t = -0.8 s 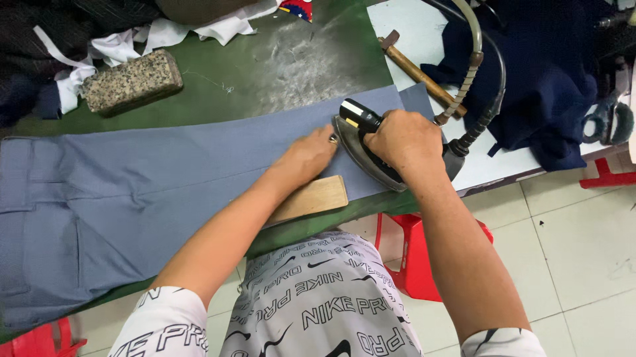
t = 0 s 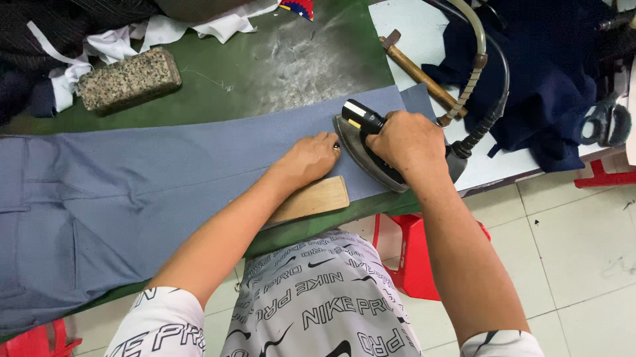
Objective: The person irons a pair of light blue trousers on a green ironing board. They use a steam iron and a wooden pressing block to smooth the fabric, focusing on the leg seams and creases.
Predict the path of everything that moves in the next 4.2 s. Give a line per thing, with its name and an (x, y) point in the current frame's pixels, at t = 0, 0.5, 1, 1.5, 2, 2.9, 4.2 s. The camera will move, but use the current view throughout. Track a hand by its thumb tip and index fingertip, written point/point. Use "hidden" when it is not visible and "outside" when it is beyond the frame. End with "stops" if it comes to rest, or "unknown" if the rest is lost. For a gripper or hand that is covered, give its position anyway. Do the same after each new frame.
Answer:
black steam iron: (383, 149) (383, 148) (383, 148) (384, 150) (381, 155) (183, 159) (173, 134)
left hand: (332, 152)/(329, 156) (327, 138)/(324, 142) (324, 147)/(322, 150) (329, 144)/(325, 145) (274, 149)/(270, 129) (139, 159)/(139, 148) (82, 101)/(76, 89)
right hand: (370, 141)/(387, 134) (371, 141)/(386, 132) (372, 142)/(387, 133) (371, 142)/(386, 132) (364, 151)/(375, 139) (134, 175)/(182, 153) (134, 133)/(178, 121)

